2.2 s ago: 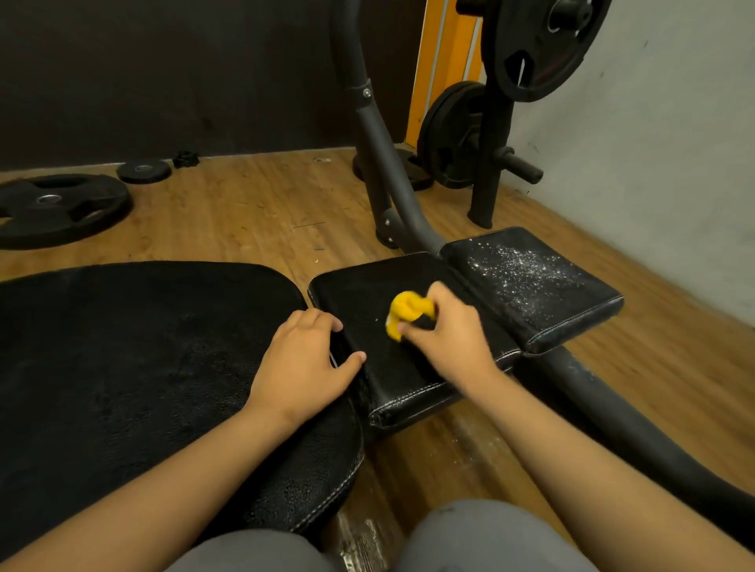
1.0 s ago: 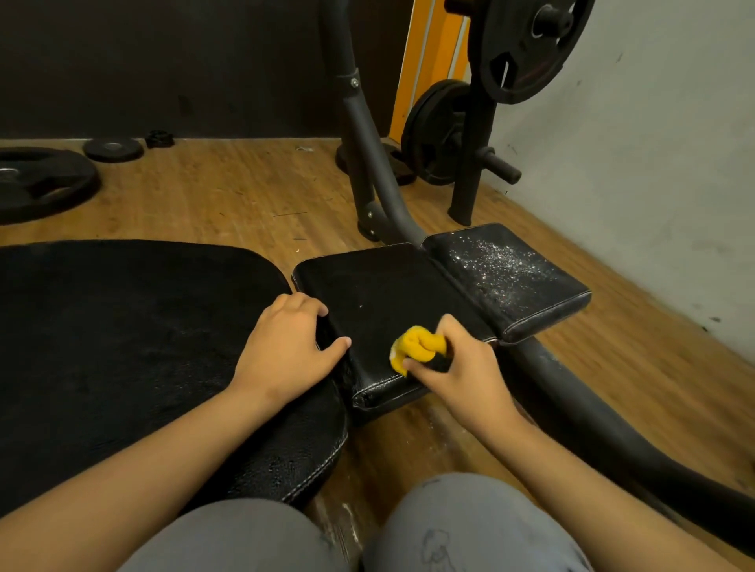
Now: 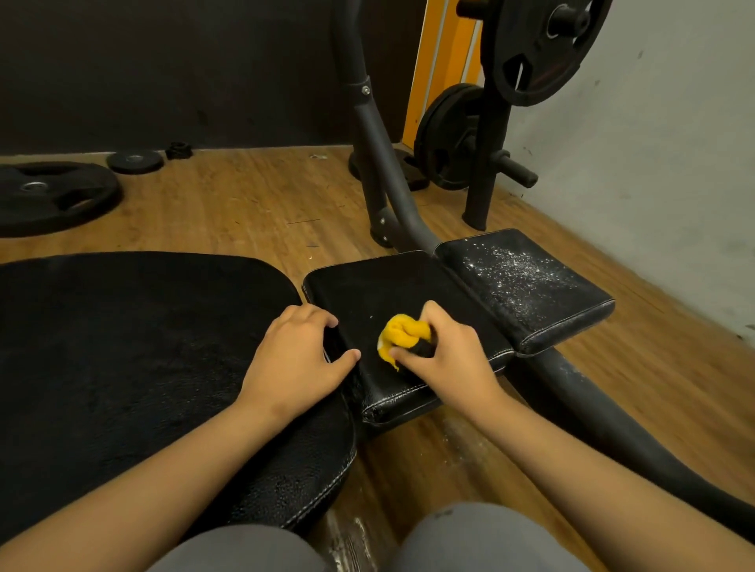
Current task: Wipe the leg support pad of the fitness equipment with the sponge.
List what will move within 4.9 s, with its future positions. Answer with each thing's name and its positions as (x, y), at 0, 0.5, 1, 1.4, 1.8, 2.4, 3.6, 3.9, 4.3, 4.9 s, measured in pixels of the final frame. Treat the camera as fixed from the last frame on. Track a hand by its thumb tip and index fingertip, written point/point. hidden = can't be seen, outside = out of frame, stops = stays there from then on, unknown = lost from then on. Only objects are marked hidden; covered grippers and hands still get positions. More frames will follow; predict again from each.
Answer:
yellow and black sponge: (405, 339) (400, 267) (353, 266) (430, 247) (354, 311) (399, 340) (542, 347) (607, 312) (613, 331) (613, 331)
left hand: (360, 345)/(338, 313) (360, 345)/(342, 313) (360, 347)/(344, 315) (358, 346)/(343, 315) (357, 347)/(343, 320) (354, 347)/(342, 328) (531, 321)/(540, 317) (546, 325)/(544, 319) (537, 328)/(539, 320) (547, 326)/(546, 320)
right hand: (392, 353)/(425, 339) (389, 276)/(412, 265) (344, 278)/(363, 262) (423, 246)/(433, 247) (346, 312)/(352, 304) (390, 342)/(391, 330) (535, 349)/(547, 332) (605, 311)/(613, 303) (606, 325)/(618, 318) (608, 324)/(618, 317)

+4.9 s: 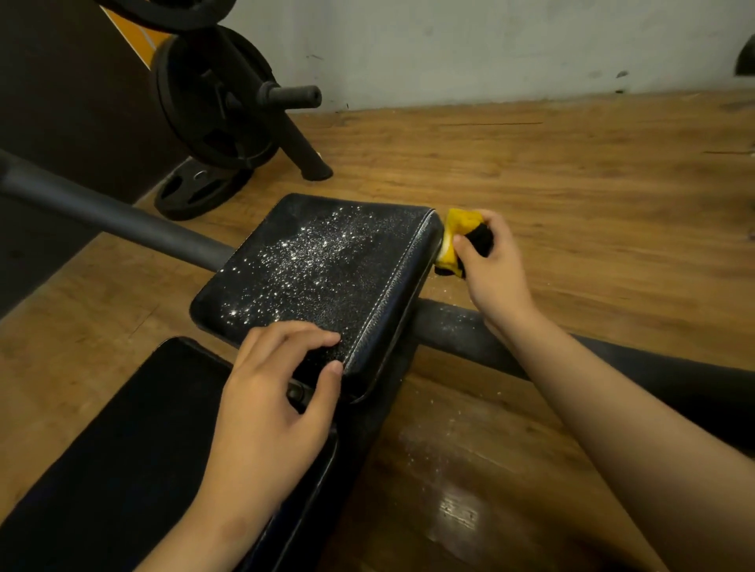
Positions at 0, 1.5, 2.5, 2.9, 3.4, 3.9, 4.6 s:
yellow and black sponge: (465, 242) (411, 187) (414, 189) (320, 182) (260, 208) (224, 256) (220, 268)
left hand: (339, 360)/(345, 337) (222, 289)/(221, 285) (211, 283)/(217, 293) (206, 280)/(215, 291) (172, 322)/(222, 338) (202, 315)/(200, 356) (204, 314)/(173, 354)
right hand: (454, 237)/(457, 221) (398, 191)/(391, 187) (396, 193)/(398, 200) (299, 185)/(311, 182) (254, 220)/(263, 215) (221, 268)/(224, 263) (223, 281)/(225, 285)

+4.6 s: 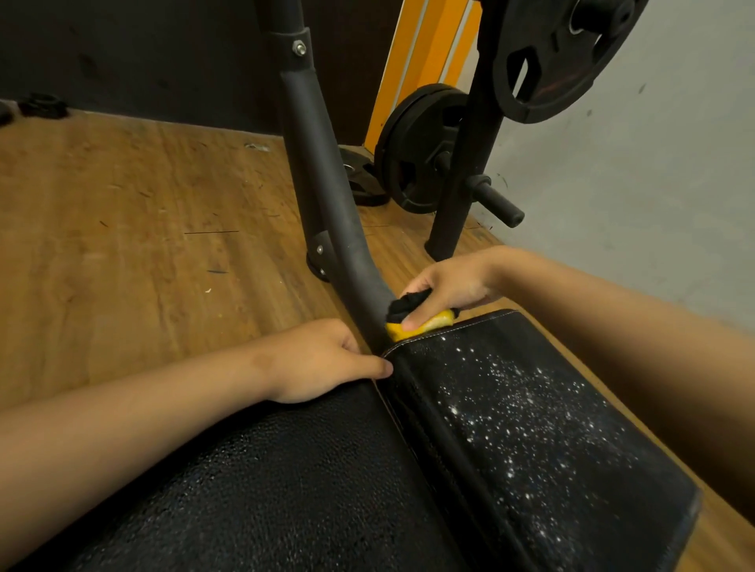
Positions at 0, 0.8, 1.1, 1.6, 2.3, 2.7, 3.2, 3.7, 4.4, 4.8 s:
yellow and black sponge: (415, 316) (534, 312) (473, 366) (432, 376) (513, 372) (567, 383) (602, 385) (537, 427) (495, 382) (569, 355)
left hand: (396, 363)/(343, 379) (400, 359)/(380, 375) (399, 360)/(380, 377) (402, 365)/(379, 376) (396, 360)/(381, 380) (422, 384)/(379, 383) (455, 345)/(408, 373) (442, 336)/(414, 361) stops
right hand: (410, 331)/(399, 330) (516, 302)/(522, 289) (450, 368)/(451, 348) (408, 380)/(417, 358) (492, 372)/(510, 360) (543, 382)/(574, 379) (582, 379)/(603, 372) (508, 428)/(532, 412) (471, 380)/(485, 360) (553, 347)/(572, 336)

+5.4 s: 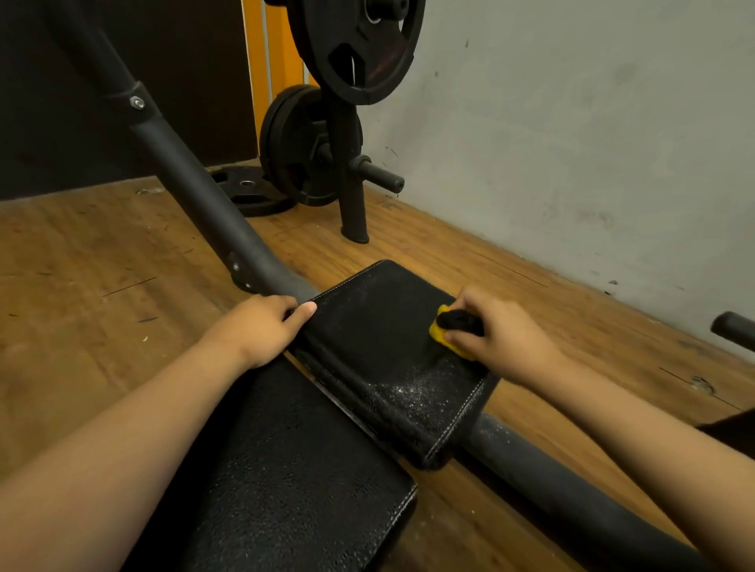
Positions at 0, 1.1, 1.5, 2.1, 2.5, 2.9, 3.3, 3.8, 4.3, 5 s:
yellow and black sponge: (455, 329) (500, 322) (450, 395) (408, 368) (394, 351) (397, 335) (477, 283) (462, 296) (435, 371) (433, 399)
left hand: (316, 298)/(300, 328) (317, 297)/(303, 325) (316, 296)/(304, 323) (317, 295)/(307, 321) (316, 296)/(305, 323) (315, 295)/(304, 323) (316, 295)/(302, 324) (315, 295)/(304, 327) (289, 320)/(288, 332) (290, 326)/(281, 349)
right hand: (444, 336)/(454, 321) (491, 324)/(501, 312) (438, 401)/(448, 386) (391, 375)/(398, 359) (381, 359)/(385, 337) (381, 341)/(394, 321) (465, 277)/(496, 272) (448, 304)/(472, 289) (424, 387)/(453, 372) (419, 418)/(448, 397)

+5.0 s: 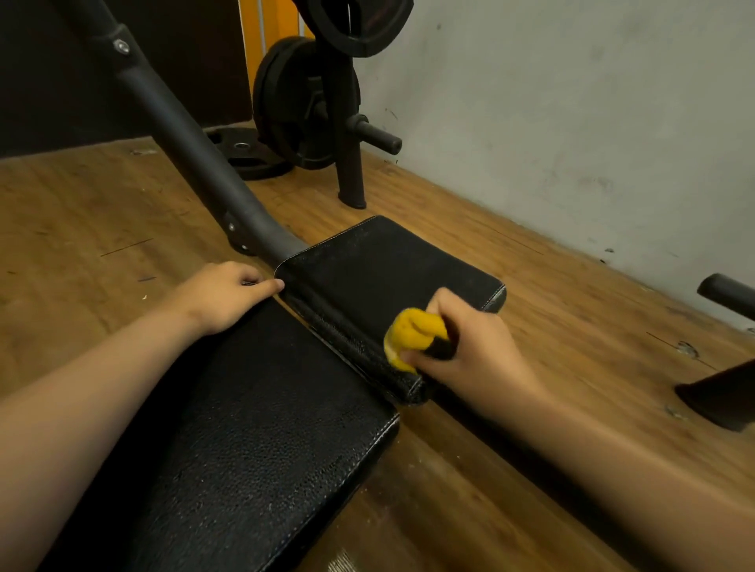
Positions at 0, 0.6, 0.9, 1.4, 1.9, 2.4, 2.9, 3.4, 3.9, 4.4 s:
yellow and black sponge: (418, 339) (469, 278) (461, 263) (436, 238) (339, 247) (318, 244) (395, 224) (369, 267) (472, 270) (424, 331)
left hand: (283, 274)/(274, 297) (284, 273)/(275, 299) (284, 274)/(273, 301) (284, 273)/(268, 303) (285, 273)/(261, 305) (286, 274)/(258, 299) (285, 273)/(258, 302) (284, 275)/(260, 303) (286, 327)/(294, 337) (335, 327)/(340, 335)
right hand: (404, 357)/(431, 336) (455, 292)/(480, 274) (447, 275)/(477, 262) (425, 247)/(449, 232) (329, 261)/(347, 243) (307, 261)/(328, 241) (384, 235)/(399, 217) (355, 282)/(377, 264) (452, 278)/(488, 267) (412, 349)/(440, 324)

